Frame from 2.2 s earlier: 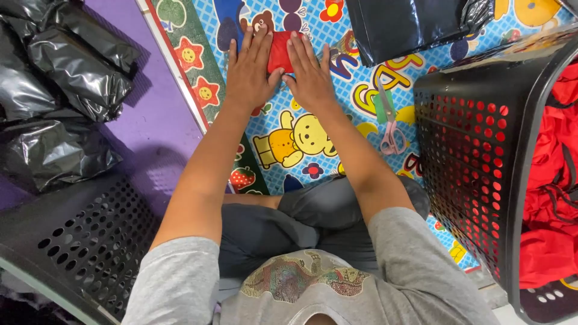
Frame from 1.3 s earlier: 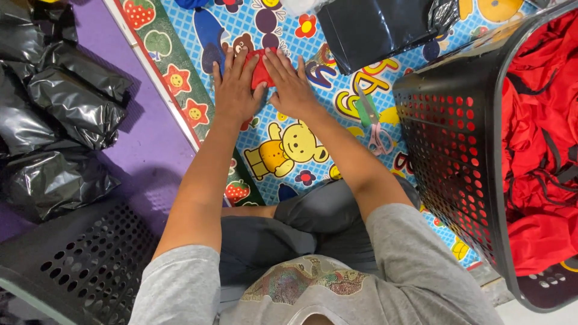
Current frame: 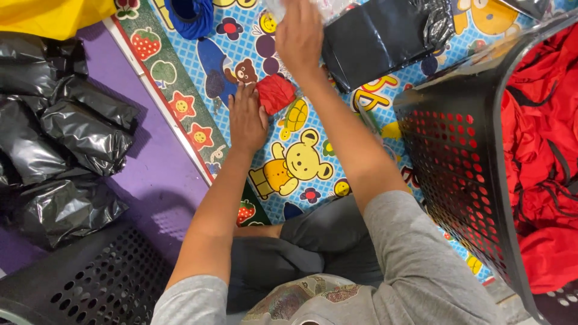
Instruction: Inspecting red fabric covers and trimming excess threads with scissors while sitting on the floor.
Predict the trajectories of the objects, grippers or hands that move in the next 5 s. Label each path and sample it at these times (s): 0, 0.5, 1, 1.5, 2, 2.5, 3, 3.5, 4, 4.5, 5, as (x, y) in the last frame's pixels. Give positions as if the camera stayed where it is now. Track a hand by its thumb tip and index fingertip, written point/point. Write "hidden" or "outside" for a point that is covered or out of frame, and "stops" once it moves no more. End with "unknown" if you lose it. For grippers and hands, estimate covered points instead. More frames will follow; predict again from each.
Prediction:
folded red fabric cover: (271, 94) (273, 95) (269, 102) (260, 144) (274, 151) (278, 163) (272, 162) (284, 150) (281, 150) (274, 155) (271, 164)
clear plastic bag: hidden hidden hidden (234, 97) (237, 114) (237, 114) (238, 117) (235, 124) (235, 124) (237, 125) hidden
left hand: (261, 106)/(257, 92) (265, 106)/(261, 90) (266, 113)/(267, 96) (272, 148)/(259, 133) (275, 159)/(270, 139) (269, 175)/(268, 145) (228, 152)/(226, 145) (232, 146)/(233, 144) (232, 148)/(233, 145) (235, 146)/(236, 145) (238, 139)/(236, 140)

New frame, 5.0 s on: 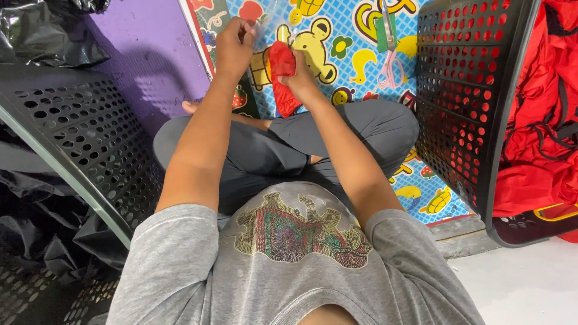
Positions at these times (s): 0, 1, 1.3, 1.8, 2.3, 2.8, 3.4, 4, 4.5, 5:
folded red fabric cover: (284, 78) (294, 70) (300, 68) (298, 65) (299, 63) (298, 62) (298, 66) (311, 61) (294, 71) (291, 62)
clear plastic bag: hidden hidden hidden (276, 15) (276, 15) (276, 15) (254, 12) (255, 24) (257, 28) (273, 28)
clear plastic bag: (262, 20) (252, 14) (244, 20) hidden hidden hidden hidden hidden hidden hidden
left hand: (251, 34)/(249, 34) (242, 28)/(230, 10) (229, 12)/(229, 6) outside outside outside (289, 48)/(273, 19) (273, 52)/(264, 42) (256, 37)/(255, 39) (279, 56)/(279, 55)
right hand: (283, 79)/(291, 52) (288, 70)/(303, 43) (295, 68)/(310, 42) (291, 64)/(309, 36) (298, 59)/(312, 33) (300, 59)/(310, 32) (297, 67)/(310, 32) (307, 61)/(325, 36) (292, 73)/(301, 44) (290, 64)/(296, 40)

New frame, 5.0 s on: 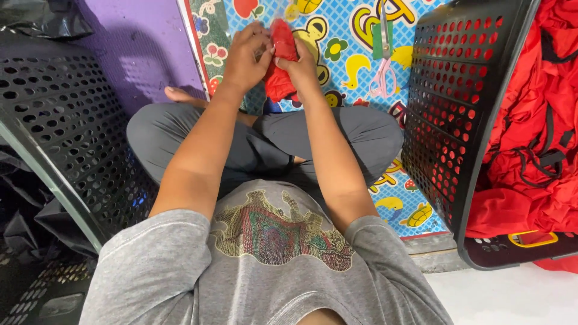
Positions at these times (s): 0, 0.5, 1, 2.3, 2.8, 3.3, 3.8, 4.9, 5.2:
folded red fabric cover: (281, 60) (278, 65) (280, 63) (269, 60) (267, 56) (271, 57) (267, 53) (275, 33) (277, 31)
clear plastic bag: (266, 23) (259, 19) (255, 19) (193, 16) (222, 16) (250, 24) (258, 28) (273, 25) (266, 28)
left hand: (269, 51)/(268, 51) (250, 34)/(249, 33) (249, 38)/(247, 36) (238, 37)/(219, 18) (236, 34)/(236, 32) (251, 43)/(253, 41) (245, 35)/(209, 37) (257, 53)/(259, 47) (265, 63)/(262, 66)
right hand: (279, 62)/(288, 38) (277, 70)/(290, 37) (277, 65)/(287, 39) (268, 61)/(283, 40) (265, 57)/(281, 37) (267, 58)/(281, 36) (265, 54)/(281, 33) (280, 43)/(293, 27) (281, 38)/(290, 28)

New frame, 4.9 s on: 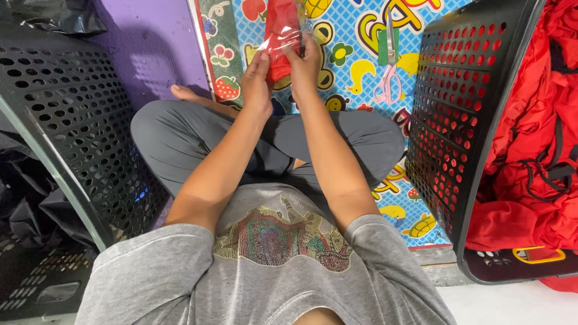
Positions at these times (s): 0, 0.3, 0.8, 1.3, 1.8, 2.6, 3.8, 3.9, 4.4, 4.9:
folded red fabric cover: (282, 38) (283, 36) (291, 34) (276, 29) (268, 27) (261, 24) (237, 36) (233, 34) (246, 37) (259, 38)
clear plastic bag: (280, 29) (273, 31) (280, 34) (278, 36) (271, 38) (269, 35) (267, 39) (264, 37) (273, 38) (262, 38)
left hand: (263, 57)/(265, 51) (271, 67)/(267, 70) (291, 81)/(279, 70) (272, 61)/(274, 54) (272, 51)/(270, 45) (272, 49)/(282, 51) (237, 31)/(232, 21) (232, 28)/(226, 15) (241, 28)/(239, 25) (251, 34)/(238, 35)
right hand: (287, 48)/(299, 31) (288, 43)/(297, 32) (303, 36)/(307, 39) (291, 45)/(295, 46) (285, 47)/(287, 46) (283, 50)/(282, 35) (311, 53)/(306, 33) (334, 39)/(336, 26) (324, 34)/(333, 27) (267, 72)/(278, 39)

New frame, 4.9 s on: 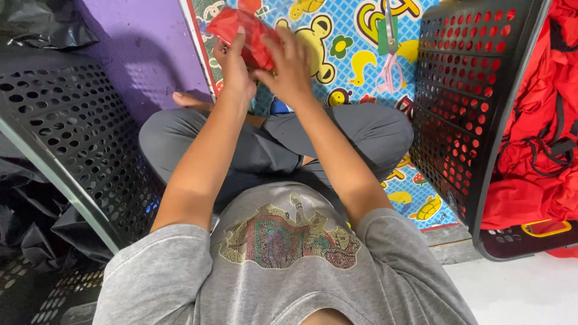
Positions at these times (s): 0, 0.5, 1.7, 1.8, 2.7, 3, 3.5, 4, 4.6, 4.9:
folded red fabric cover: (246, 38) (252, 54) (252, 59) (252, 59) (259, 60) (261, 58) (262, 56) (264, 39) (266, 29) (271, 29)
clear plastic bag: (248, 38) (252, 48) (250, 51) (250, 50) (260, 53) (261, 51) (263, 50) (264, 30) (268, 19) (273, 19)
left hand: (236, 35)/(224, 37) (236, 20)/(235, 26) (238, 20)/(234, 19) (239, 14)/(239, 6) (234, 79)/(254, 39) (237, 68)/(256, 36) (246, 75)/(254, 42) (249, 48)/(252, 21) (255, 31)/outside (273, 54)/(268, 8)
right hand: (257, 72)/(265, 37) (267, 91)/(266, 51) (268, 88)/(262, 51) (267, 85)/(262, 47) (275, 78)/(265, 56) (277, 78)/(264, 55) (280, 74)/(273, 52) (281, 39)/(288, 26) (262, 54)/(269, 14) (263, 55)/(272, 16)

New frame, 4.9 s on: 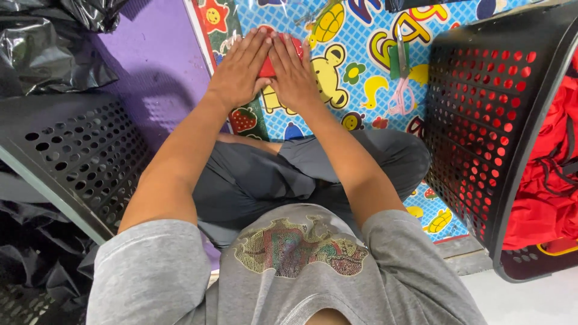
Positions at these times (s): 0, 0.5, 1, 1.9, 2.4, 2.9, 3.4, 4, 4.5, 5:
folded red fabric cover: (271, 56) (271, 57) (269, 68) (290, 34) (284, 36) (289, 42) (298, 38) (296, 55) (285, 71) (283, 74)
clear plastic bag: (273, 47) (271, 47) (270, 63) (290, 32) (284, 36) (289, 42) (302, 38) (297, 56) (285, 71) (283, 74)
black plastic mailer bag: (417, 4) (417, 4) (417, 4) (417, 4) (417, 4) (417, 4) outside outside (353, 17) (322, 36)
left hand: (274, 79)/(268, 37) (273, 85)/(269, 39) (260, 84)/(263, 57) (288, 49)/(288, 11) (289, 47)/(287, 8) (293, 55)/(293, 11) (282, 47)/(289, 22) (283, 69)/(284, 41) (277, 82)/(277, 53) (277, 86)/(282, 63)
right hand: (264, 79)/(272, 43) (267, 89)/(273, 43) (282, 80)/(280, 57) (291, 27)/(310, 9) (277, 49)/(292, 11) (277, 51)/(292, 14) outside outside (304, 22)/(306, 26) (286, 84)/(286, 59)

